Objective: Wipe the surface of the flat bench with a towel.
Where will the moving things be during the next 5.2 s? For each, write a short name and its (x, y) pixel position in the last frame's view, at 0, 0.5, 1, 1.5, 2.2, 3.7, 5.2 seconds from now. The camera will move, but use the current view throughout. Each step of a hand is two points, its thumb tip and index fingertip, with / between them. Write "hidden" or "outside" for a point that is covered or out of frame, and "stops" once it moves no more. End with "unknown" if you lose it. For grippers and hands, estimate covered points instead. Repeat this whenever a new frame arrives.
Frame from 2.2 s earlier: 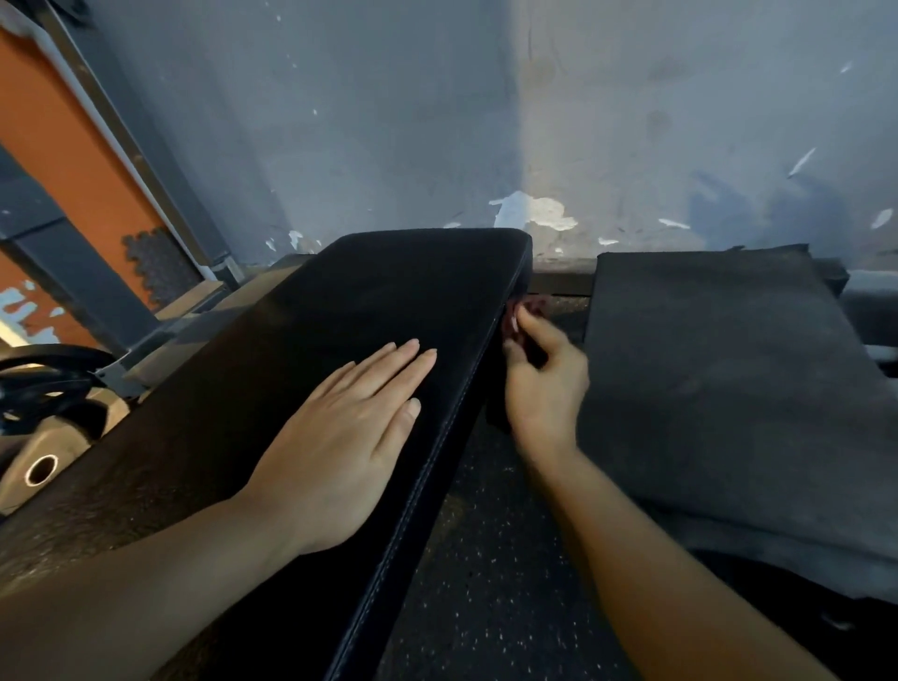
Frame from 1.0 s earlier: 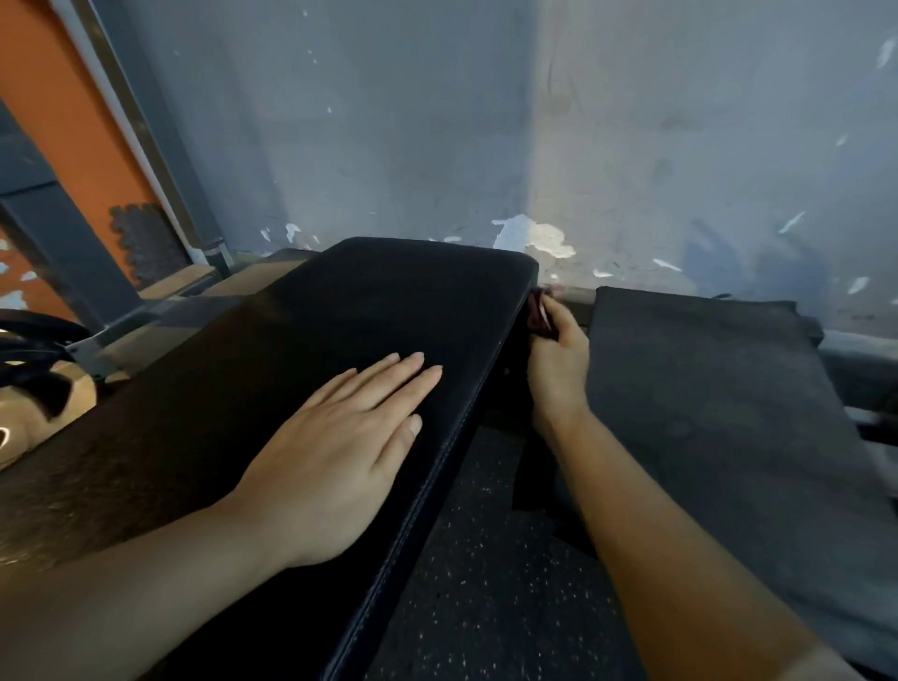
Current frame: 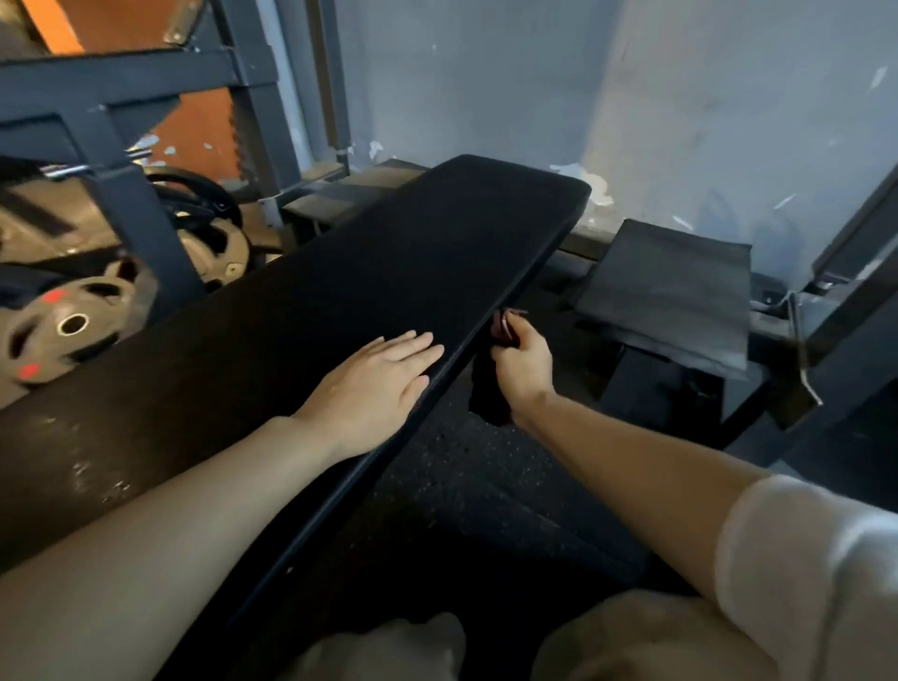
dark red towel: (502, 330) (419, 428) (348, 533) (295, 561) outside (312, 594) outside
left hand: (426, 368)/(444, 332) (308, 519)/(349, 447) (300, 528)/(348, 451) (158, 678)/(228, 576) outside outside outside
right hand: (499, 354)/(502, 314) (422, 462)/(415, 404) (351, 539)/(336, 521) (310, 561)/(293, 542) outside (302, 590)/(312, 572) outside

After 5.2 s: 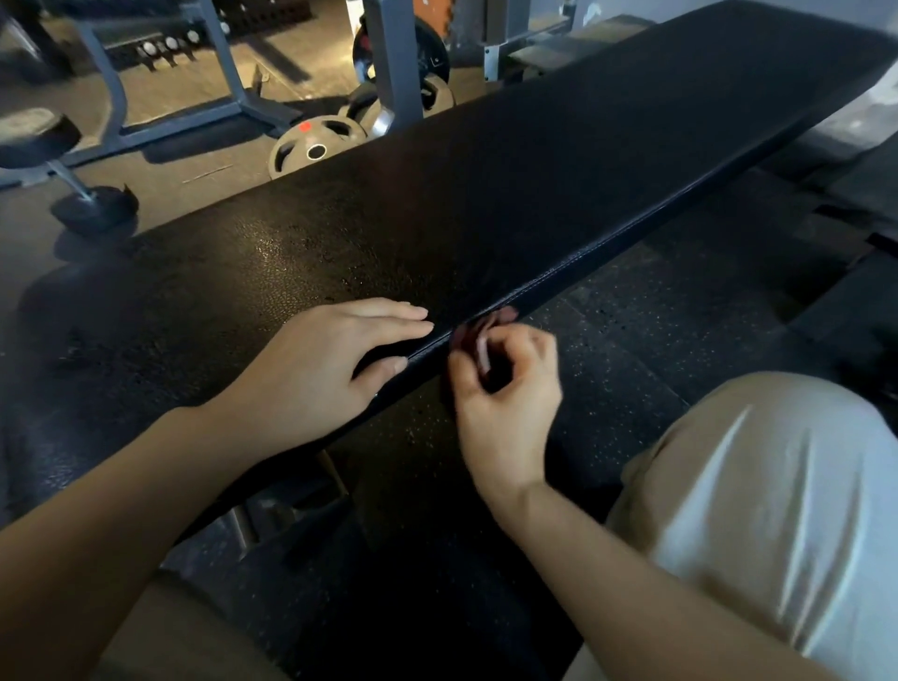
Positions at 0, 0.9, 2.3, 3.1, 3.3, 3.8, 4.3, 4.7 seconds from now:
dark red towel: (481, 344) (486, 331) (495, 344) (487, 351) (513, 326) (419, 388) (404, 468) (410, 403)
left hand: (400, 360)/(432, 318) (400, 370)/(432, 318) (405, 372)/(433, 316) (411, 372)/(438, 317) (410, 373)/(436, 316) (430, 426)/(396, 367) (401, 493)/(372, 454) (428, 422)/(399, 380)
right hand: (456, 354)/(465, 344) (487, 332)/(491, 325) (477, 336)/(500, 320) (471, 362)/(466, 337) (506, 331)/(511, 308) (432, 407)/(417, 372) (434, 308)/(414, 282) (416, 326)/(406, 304)

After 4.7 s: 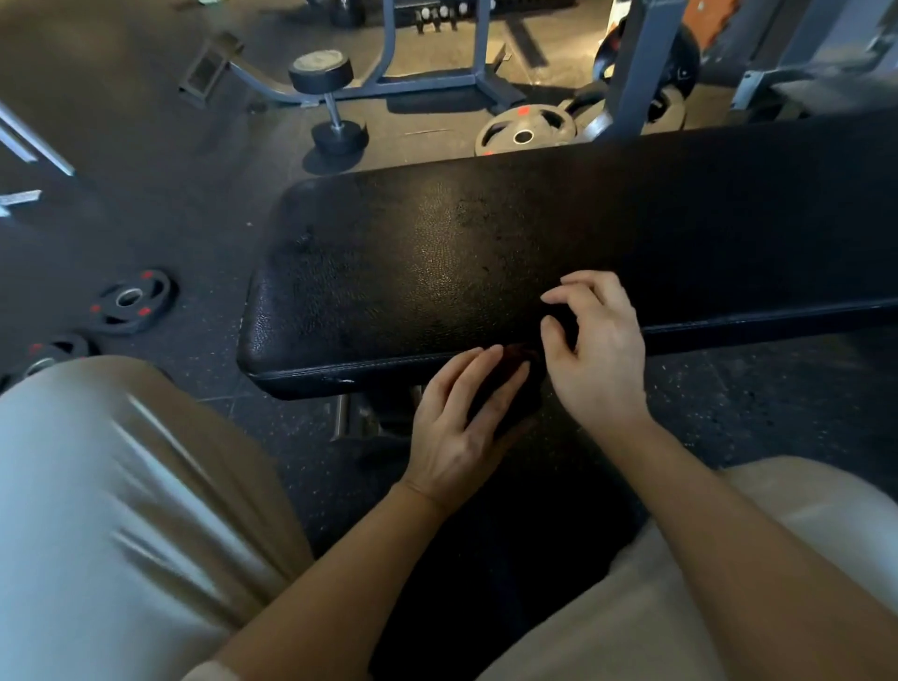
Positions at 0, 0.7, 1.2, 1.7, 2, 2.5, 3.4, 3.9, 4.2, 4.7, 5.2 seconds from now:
dark red towel: (514, 382) (498, 382) (475, 386) (459, 392) (502, 369) (440, 390) (332, 409) (353, 409) (341, 408) (375, 405) (380, 388)
left hand: (521, 405)/(514, 358) (475, 377)/(488, 355) (459, 382)/(465, 367) (442, 382)/(438, 373) (481, 358)/(489, 359) (417, 387)/(421, 375) (311, 412)/(312, 386) (330, 408)/(325, 384) (360, 409)/(365, 396) (361, 395)/(354, 383) (357, 380)/(350, 365)
right hand: (547, 320)/(547, 299) (547, 321)/(545, 301) (550, 324)/(546, 300) (553, 326)/(549, 302) (551, 329)/(548, 303) (504, 320)/(500, 303) (423, 315)/(423, 309) (430, 314)/(427, 309) (432, 313)/(430, 311) (431, 318)/(429, 317) (427, 320)/(427, 319)

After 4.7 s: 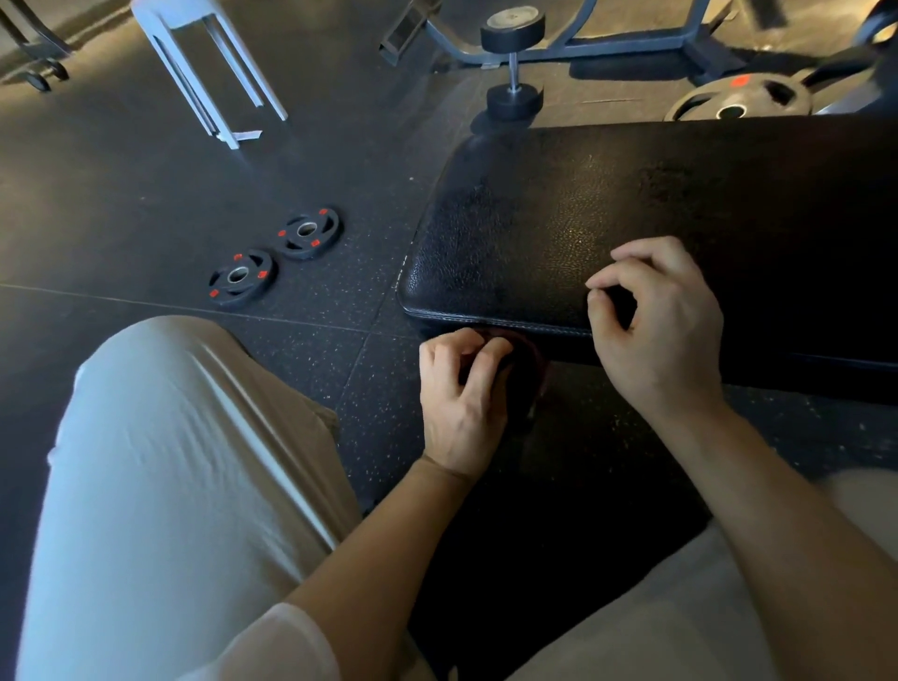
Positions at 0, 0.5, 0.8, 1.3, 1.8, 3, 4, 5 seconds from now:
dark red towel: (514, 368) (526, 352) (498, 381) (490, 354) (392, 296) (523, 347) (364, 271) (425, 141)
left hand: (500, 355)/(499, 340) (505, 338)/(503, 320) (494, 368)/(497, 352) (482, 345)/(477, 325) (379, 309)/(353, 299) (536, 381)/(530, 359) (389, 293)/(383, 267) (450, 154)/(459, 121)
right hand: (600, 291)/(597, 290) (594, 292)/(594, 291) (602, 293)/(599, 291) (586, 294)/(582, 284) (584, 294)/(586, 284) (626, 296)/(595, 282) (444, 252)/(436, 243) (491, 160)/(494, 139)

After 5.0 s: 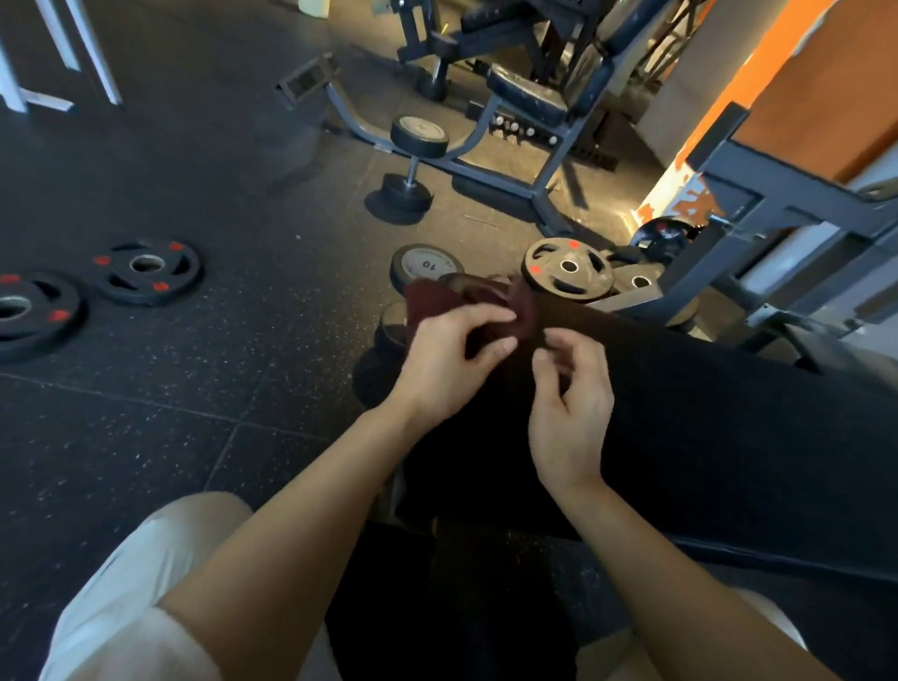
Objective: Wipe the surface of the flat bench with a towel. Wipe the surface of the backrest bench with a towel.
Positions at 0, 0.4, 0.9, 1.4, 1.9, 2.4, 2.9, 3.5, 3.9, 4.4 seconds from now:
dark red towel: (471, 306) (489, 322) (484, 323) outside outside outside outside outside outside outside
left hand: (503, 331)/(509, 300) (459, 324)/(434, 294) (450, 343)/(433, 297) outside outside outside outside outside outside outside
right hand: (540, 349)/(543, 329) (461, 356)/(451, 316) (469, 354)/(453, 325) outside outside outside outside outside outside outside

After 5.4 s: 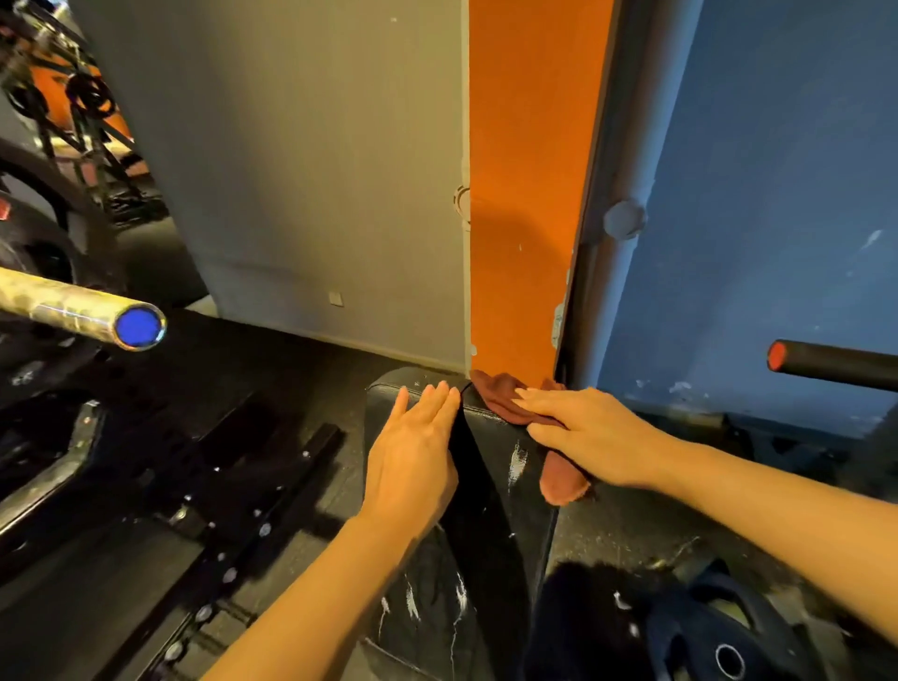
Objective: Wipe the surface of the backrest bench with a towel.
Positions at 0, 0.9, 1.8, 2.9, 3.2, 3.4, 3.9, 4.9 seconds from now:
dark red towel: (533, 424) (530, 425) (518, 415) (429, 396) (442, 396) (419, 395) (426, 390) (584, 463)
left hand: (432, 435)/(451, 370) (450, 434)/(462, 365) (408, 450)/(416, 372) (389, 442)/(413, 364) (397, 445)/(412, 366) (396, 451)/(407, 373) (386, 460)/(402, 381) (547, 465)/(547, 420)
right hand: (529, 422)/(510, 389) (527, 430)/(491, 394) (514, 418)/(479, 396) (416, 380)/(391, 373) (431, 392)/(400, 383) (401, 382)/(371, 377) (417, 377)/(392, 367) (575, 455)/(562, 431)

